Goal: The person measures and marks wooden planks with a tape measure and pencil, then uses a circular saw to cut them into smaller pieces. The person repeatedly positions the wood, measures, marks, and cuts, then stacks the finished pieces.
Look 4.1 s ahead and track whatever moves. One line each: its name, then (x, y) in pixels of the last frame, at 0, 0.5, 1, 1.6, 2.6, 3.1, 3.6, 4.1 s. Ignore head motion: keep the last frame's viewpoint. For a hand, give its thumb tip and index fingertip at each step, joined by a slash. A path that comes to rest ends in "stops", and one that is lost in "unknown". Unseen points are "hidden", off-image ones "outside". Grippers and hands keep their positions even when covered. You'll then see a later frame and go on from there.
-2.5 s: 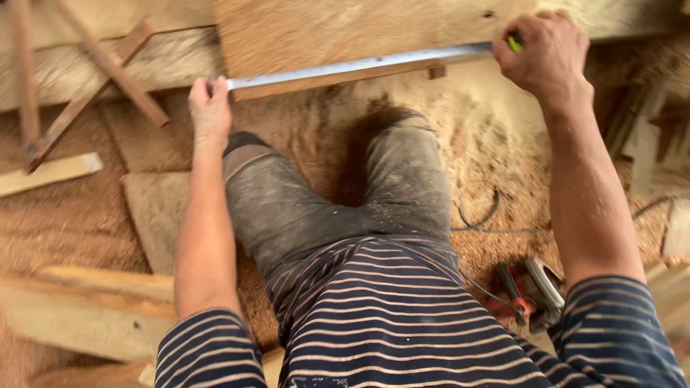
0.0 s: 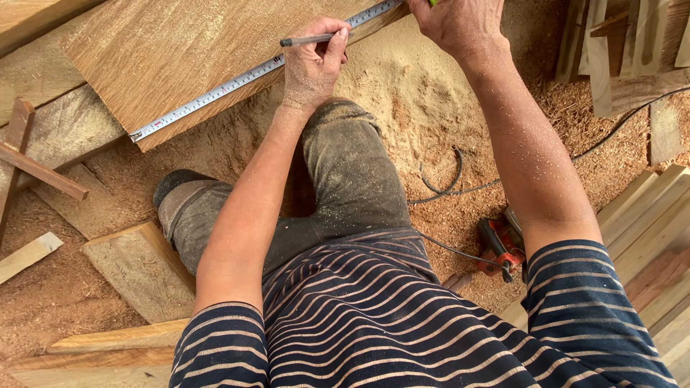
black and green tape measure: hidden hidden (437, 4) (433, 19) (440, 129) stops
dark pencil: (310, 39) (306, 45) (312, 46) (304, 94) hidden hidden hidden hidden
triangular wooden saw guide: (22, 164) (22, 164) (22, 164) (22, 164) (22, 164) (22, 164) (22, 164) outside
left hand: (345, 32)/(349, 31) (342, 34)/(347, 37) (346, 34)/(350, 35) (340, 88)/(336, 103) (20, 130)/outside unknown

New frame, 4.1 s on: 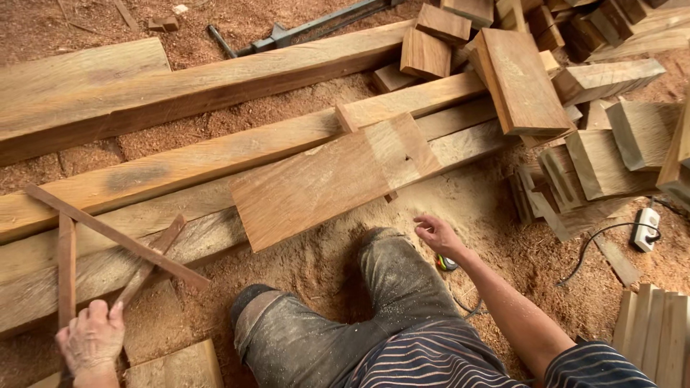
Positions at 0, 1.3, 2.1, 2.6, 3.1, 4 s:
triangular wooden saw guide: (106, 259) (336, 202) (368, 180) (378, 171) (385, 168) (375, 181)
left hand: (123, 305)/(102, 314) (326, 257)/(317, 247) (312, 262)/(298, 224) (312, 259)/(296, 221) (293, 214)/(274, 208) (288, 201)/(278, 202)
right hand: (417, 230)/(415, 220) (368, 219)/(364, 228) (368, 213)/(369, 227) (365, 212)/(371, 225) (366, 211)/(371, 224) (419, 248)/(419, 253)

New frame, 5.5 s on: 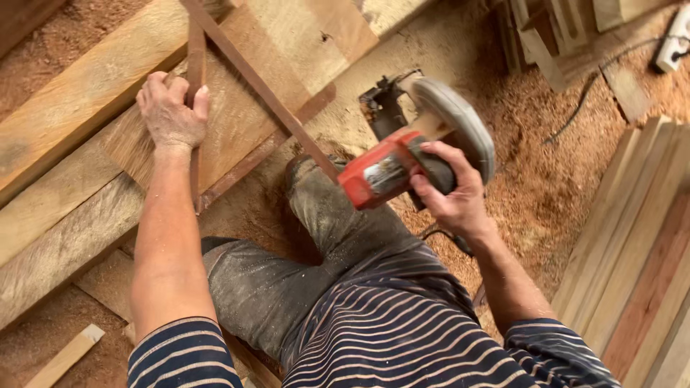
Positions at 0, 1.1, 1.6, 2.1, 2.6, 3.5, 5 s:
triangular wooden saw guide: (243, 113) (238, 124) (235, 124) (234, 126) (233, 128) (228, 130) (227, 135)
red and grey circular saw: (418, 145) (346, 143) (334, 131) (325, 121) (312, 110) (291, 96) (259, 75)
right hand: (417, 178)/(425, 148) (339, 192)/(339, 162) (326, 178)/(325, 147) (315, 167)/(313, 137) (303, 155)/(299, 124) (280, 131)/(273, 99) (237, 90)/(229, 58)

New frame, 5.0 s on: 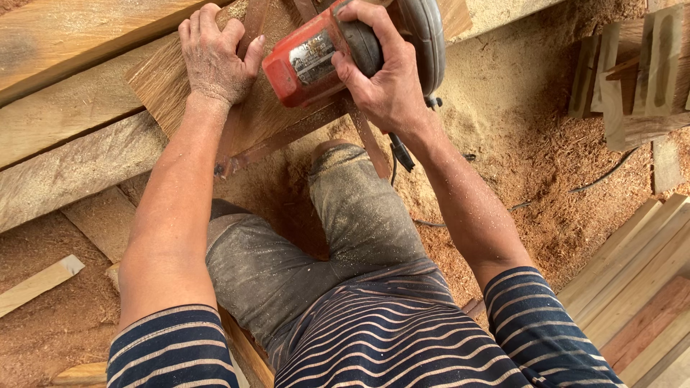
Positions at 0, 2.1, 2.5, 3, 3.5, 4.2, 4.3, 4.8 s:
triangular wooden saw guide: (280, 92) (288, 71) (294, 56) (284, 43) stops
red and grey circular saw: hidden outside hidden outside (555, 288) (542, 286) stops
short plank offcut with knot: hidden hidden hidden outside outside outside outside (603, 73)
left hand: (254, 42)/(236, 43) (253, 31)/(246, 9) (261, 18)/(236, 20) (461, 273)/(453, 255) (451, 264)/(454, 261) (439, 224)/(440, 216) (420, 211)/(421, 205) (324, 170)/(325, 167)
right hand: (334, 57)/(343, 19) outside (536, 78)/(590, 29) (625, 204)/(631, 201) (495, 245)/(502, 237) outside/(458, 12) outside (598, 130)/(578, 149)

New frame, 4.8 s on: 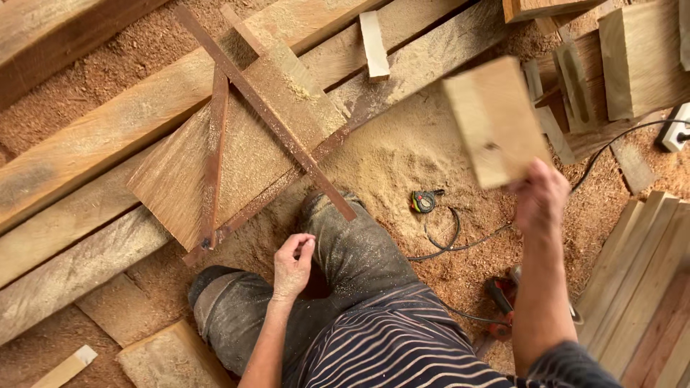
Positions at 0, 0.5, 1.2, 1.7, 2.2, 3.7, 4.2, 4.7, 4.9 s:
triangular wooden saw guide: (250, 145) (250, 145) (235, 134) (167, 161) (87, 219) (119, 192) stops
wide brown plank: (237, 149) (237, 149) (237, 149) (237, 149) (255, 164) outside hidden hidden hidden
left hand: (311, 242)/(313, 239) (305, 234)/(305, 230) (210, 226)/(180, 216) (171, 266)/(142, 267) (153, 283)/(128, 297) (204, 265)/(182, 271) (281, 309)/(280, 309) outside outside
right hand: (529, 158)/(523, 177) outside (338, 123)/(337, 95) (334, 158)/(326, 159) (273, 174)/(271, 171) (331, 189)/(327, 172) (325, 145)/(321, 134) (323, 145)/(315, 142) (322, 148)/(313, 145)

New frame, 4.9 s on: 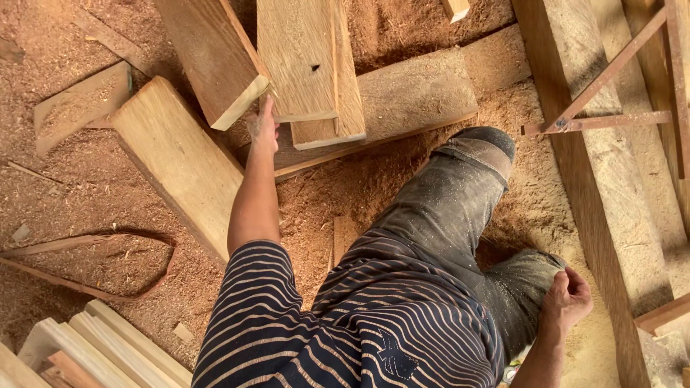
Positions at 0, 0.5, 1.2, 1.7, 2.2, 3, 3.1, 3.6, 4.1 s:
pale plank with dark knot hole: (296, 54) (322, 37) stops
thick orange-brown plank: (210, 56) (219, 50) (231, 55) (265, 119) (263, 137) (265, 135) (250, 132) (481, 142) (570, 254)
left hand: (269, 97)/(257, 117) (286, 106)/(257, 98) (266, 95)/(244, 61) (310, 212)/(300, 181) (272, 196)/(260, 211) (254, 168)/(249, 167) (250, 176)/(235, 173) (345, 225)/(334, 203) (394, 188)/(389, 169)
right hand: (562, 279)/(565, 271) (562, 266)/(566, 255) (573, 262)/(573, 253) (572, 258)/(577, 246) (560, 257)/(565, 246) (563, 252)/(565, 246) (566, 248)/(566, 243) (586, 137)/(540, 112) (639, 240)/(627, 231)

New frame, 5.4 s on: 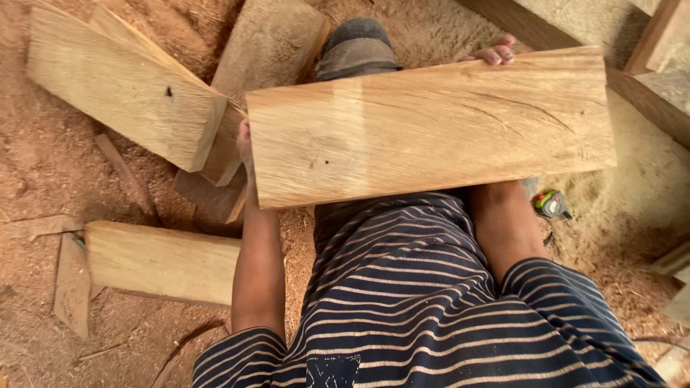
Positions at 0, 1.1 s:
thick orange-brown plank: (429, 127) (413, 142)
left hand: (255, 115)/(264, 115) (359, 225)/(339, 170)
right hand: (535, 75)/(521, 46) (520, 55)/(509, 50)

